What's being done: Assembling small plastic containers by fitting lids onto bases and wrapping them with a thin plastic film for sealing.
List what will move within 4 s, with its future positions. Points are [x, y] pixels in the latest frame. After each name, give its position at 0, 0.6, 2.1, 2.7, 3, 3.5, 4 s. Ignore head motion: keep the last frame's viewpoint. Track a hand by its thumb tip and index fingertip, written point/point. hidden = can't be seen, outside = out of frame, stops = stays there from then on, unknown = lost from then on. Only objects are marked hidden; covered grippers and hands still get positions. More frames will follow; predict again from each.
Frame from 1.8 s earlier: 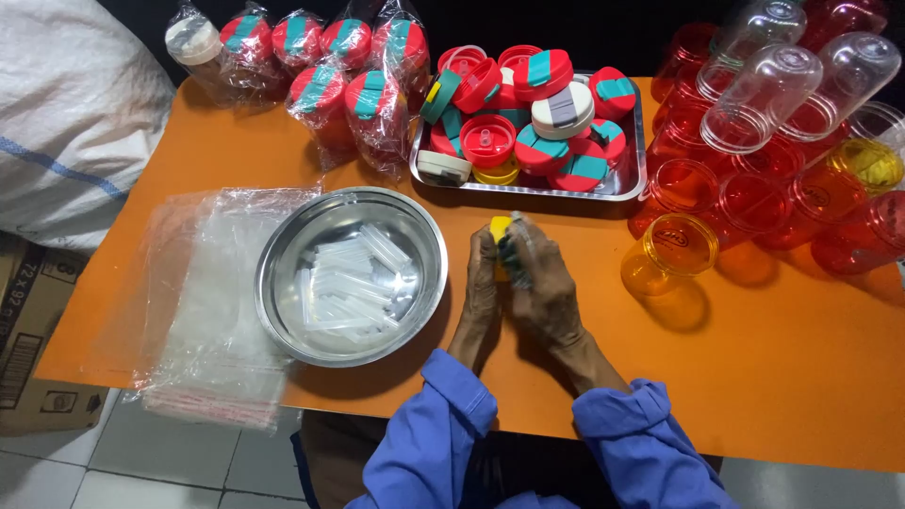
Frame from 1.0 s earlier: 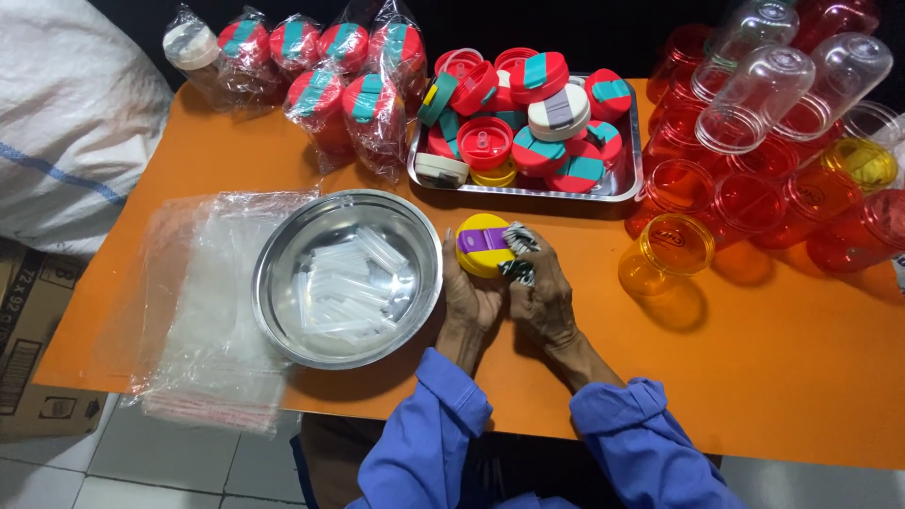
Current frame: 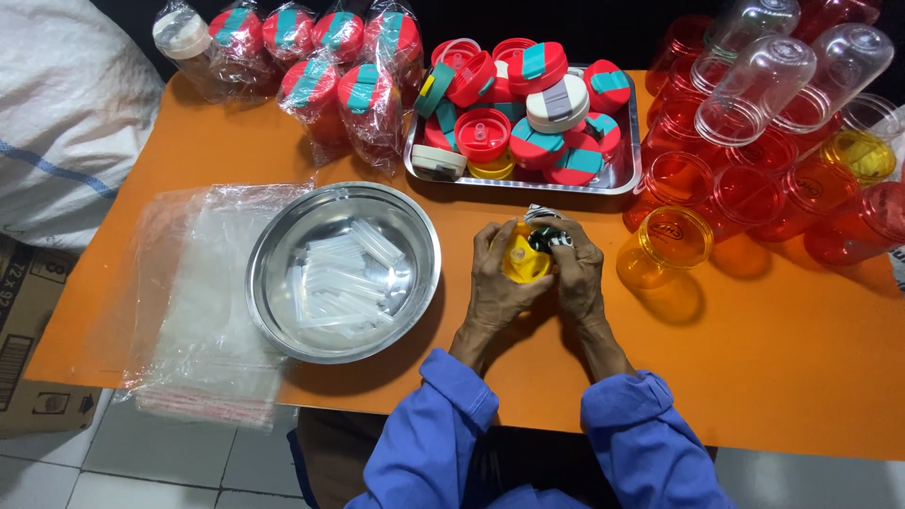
green and white patterned cloth: [547, 233] [545, 250] [727, 327] [731, 317] [713, 314] stops
left hand: [554, 276]/[514, 219] [541, 282]/[510, 220] [561, 298]/[521, 227] [566, 299]/[520, 231] [561, 303]/[515, 235] [535, 313]/[498, 236] [520, 295]/[476, 226]
right hand: [549, 244]/[532, 219] [543, 252]/[539, 234] [692, 350]/[768, 326] [659, 355]/[692, 330] [588, 342]/[597, 312] [488, 276]/[485, 268] [383, 242]/[386, 233]

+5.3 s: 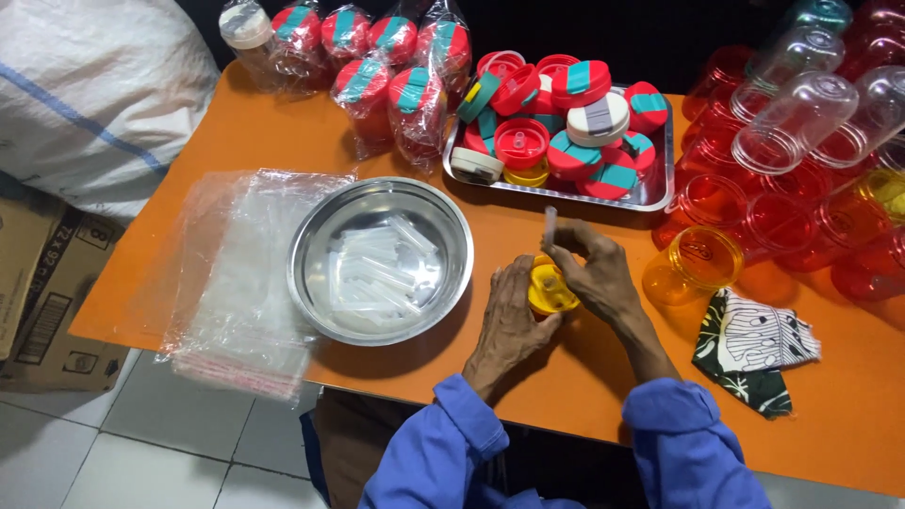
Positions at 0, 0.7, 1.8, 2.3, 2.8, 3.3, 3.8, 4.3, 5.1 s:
translucent plastic straw: [549, 233] [564, 261] [558, 266] [560, 260] [559, 260] [560, 263] [561, 263] [558, 265] [553, 270]
left hand: [568, 315]/[534, 257] [574, 315]/[533, 256] [534, 285]/[528, 245] [565, 265]/[565, 252] [561, 261]/[564, 252] [563, 263]/[564, 254] [562, 265]/[565, 256] [563, 271]/[562, 245] [566, 319]/[539, 246]
right hand: [546, 246]/[545, 232] [557, 271]/[554, 260] [555, 274]/[551, 266] [559, 276]/[554, 270] [556, 277]/[554, 270] [552, 280]/[554, 272] [553, 280]/[554, 275] [557, 279]/[554, 269] [579, 263]/[563, 253]

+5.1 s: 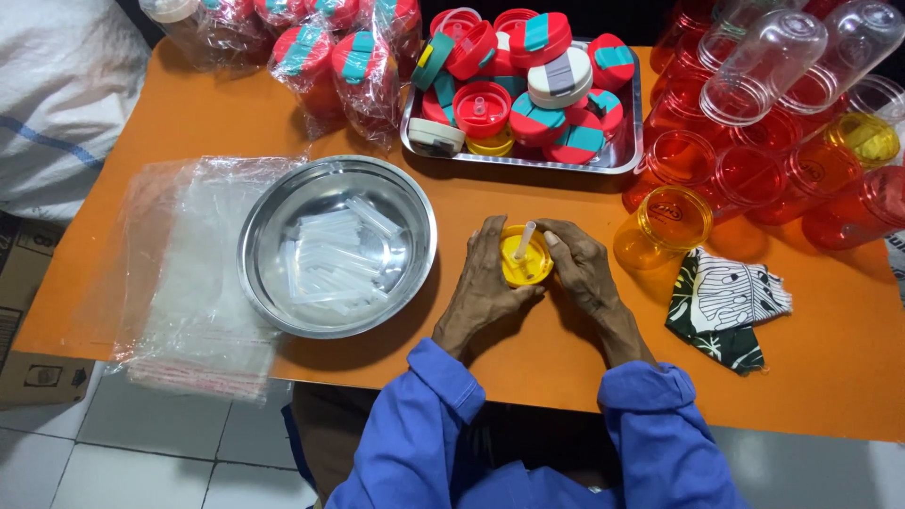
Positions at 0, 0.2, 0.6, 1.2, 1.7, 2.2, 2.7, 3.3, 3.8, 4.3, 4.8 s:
yellow lid with purple flap: [525, 256] [523, 254] [524, 252] [526, 256] [520, 258] [496, 262] [505, 258] [501, 261] [497, 261] [492, 274] [491, 257]
green and white patterned cloth: [724, 307] [724, 307] [724, 307] [723, 298] [596, 337] [519, 254] [557, 218] [533, 232] [553, 239] [532, 275] [523, 253]
translucent plastic straw: [525, 240] [525, 237] [523, 233] [538, 228] [540, 222] [542, 228] [525, 243] [536, 233] [537, 235] [536, 245] [542, 230]
left hand: [541, 289]/[509, 217] [543, 286]/[511, 222] [546, 285]/[508, 224] [549, 286]/[510, 227] [539, 281]/[501, 218] [514, 267]/[499, 230] [512, 262]/[495, 228] [511, 266]/[492, 227] [494, 256]/[498, 228] [483, 244]/[508, 237] [509, 259]/[494, 226]
right hand: [550, 232]/[534, 223] [550, 236]/[538, 226] [612, 287]/[619, 274] [687, 322]/[721, 287] [634, 359]/[625, 338] [538, 275]/[507, 257] [574, 246]/[557, 226] [584, 257]/[555, 222] [563, 234]/[557, 221] [532, 262]/[529, 259] [546, 276]/[510, 256]

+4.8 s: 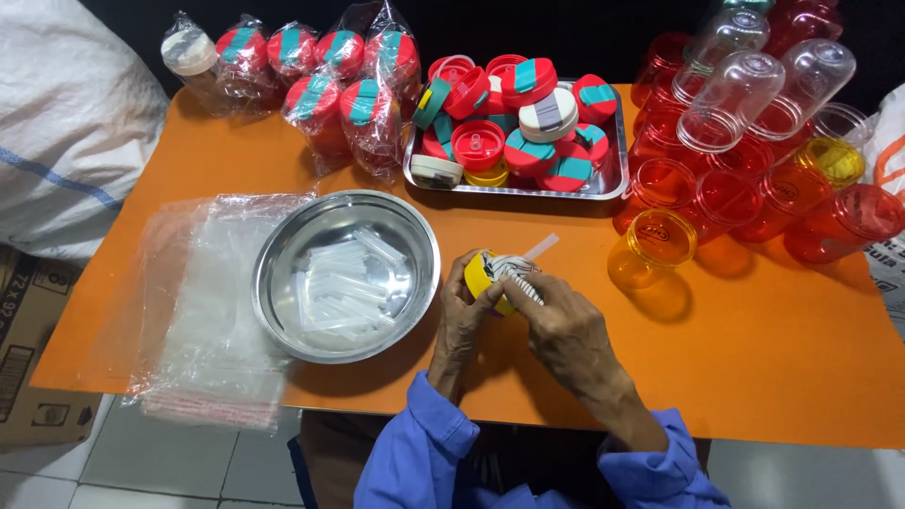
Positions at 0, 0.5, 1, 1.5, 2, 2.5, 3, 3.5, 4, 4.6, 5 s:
green and white patterned cloth: [513, 276] [552, 235] [554, 260] [526, 296] [558, 315] [658, 349] [680, 321] stops
translucent plastic straw: [532, 254] [519, 263] [524, 256] [523, 252] [515, 247] [514, 249] [512, 249] [512, 249] [513, 246] [505, 242] [516, 239]
transparent amber jar: [651, 250] [651, 250] [651, 250] [651, 250] [651, 250] [651, 250] [651, 250] [647, 254] [622, 262] [561, 269] [559, 268]
left hand: [502, 282]/[487, 252] [517, 295]/[482, 247] [511, 290]/[480, 247] [509, 284]/[479, 249] [499, 275]/[473, 248] [492, 277]/[474, 251] [495, 273]/[471, 251] [494, 275]/[470, 252] [499, 273]/[471, 248] [493, 272]/[464, 246] [510, 278]/[465, 243]
right hand: [537, 298]/[502, 279] [567, 269]/[553, 238] [548, 254]/[541, 244] [543, 305]/[520, 290] [572, 314]/[567, 293] [656, 337]/[665, 330] [657, 303]/[691, 262] [615, 266]/[676, 236] [594, 283]/[649, 237] [539, 298]/[577, 255] [536, 305]/[590, 235]

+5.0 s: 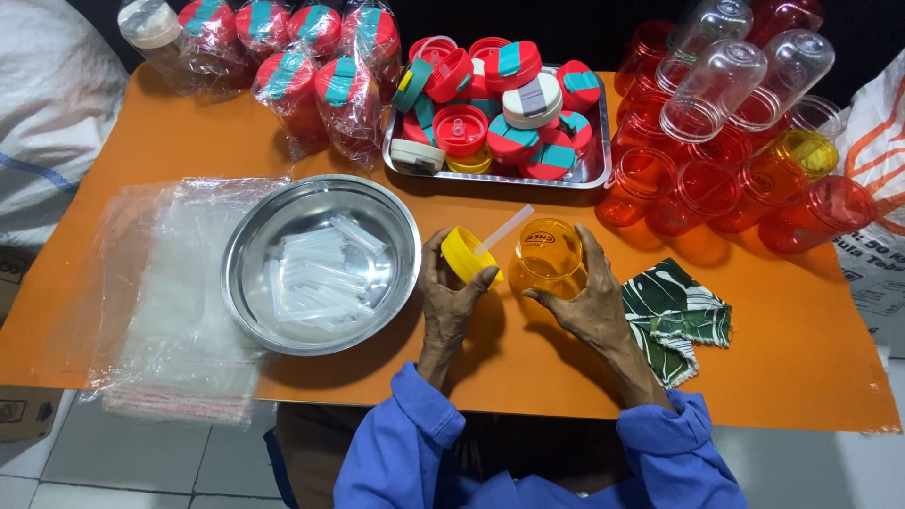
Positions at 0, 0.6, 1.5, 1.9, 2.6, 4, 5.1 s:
yellow lid with purple flap: [471, 257] [473, 244] [573, 206] [559, 232] [552, 239] [551, 241] [543, 241]
transparent amber jar: [547, 259] [540, 265] [540, 265] [536, 272] stops
left hand: [498, 268]/[452, 232] [514, 265]/[448, 206] [542, 229]/[522, 154] [562, 293]/[512, 211] [558, 275]/[525, 217] [564, 274]/[528, 221] [570, 276]/[530, 223]
right hand: [523, 295]/[579, 225] [496, 307]/[537, 233] [547, 249]/[599, 163] [540, 271]/[583, 193] [535, 277]/[574, 208] [532, 277]/[573, 209] [528, 269]/[532, 204]

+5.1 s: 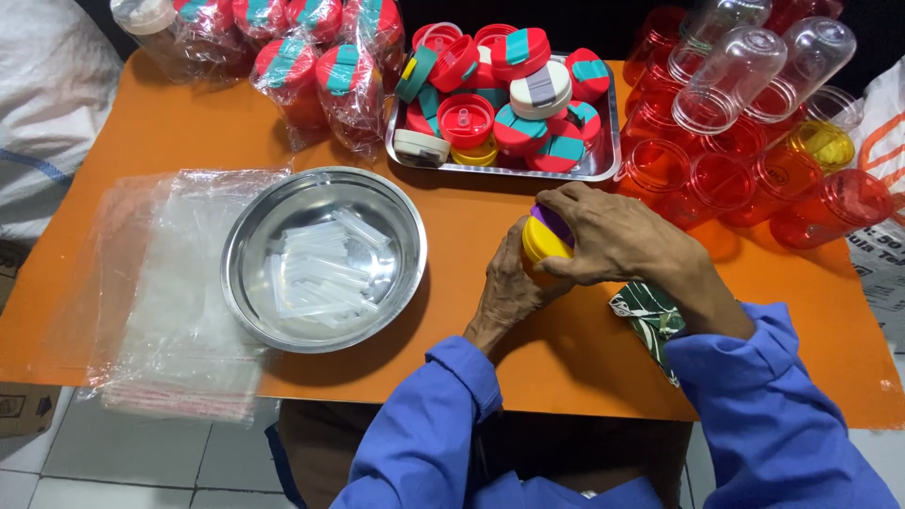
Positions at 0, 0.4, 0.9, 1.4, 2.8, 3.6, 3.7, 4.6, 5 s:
right hand: [538, 264]/[541, 198] [543, 275]/[537, 203] [527, 273]/[534, 179] [536, 271]/[546, 203] [574, 278]/[533, 199] [567, 286]/[543, 210] [555, 293]/[543, 207] [552, 281]/[541, 206] [537, 287]/[546, 183]

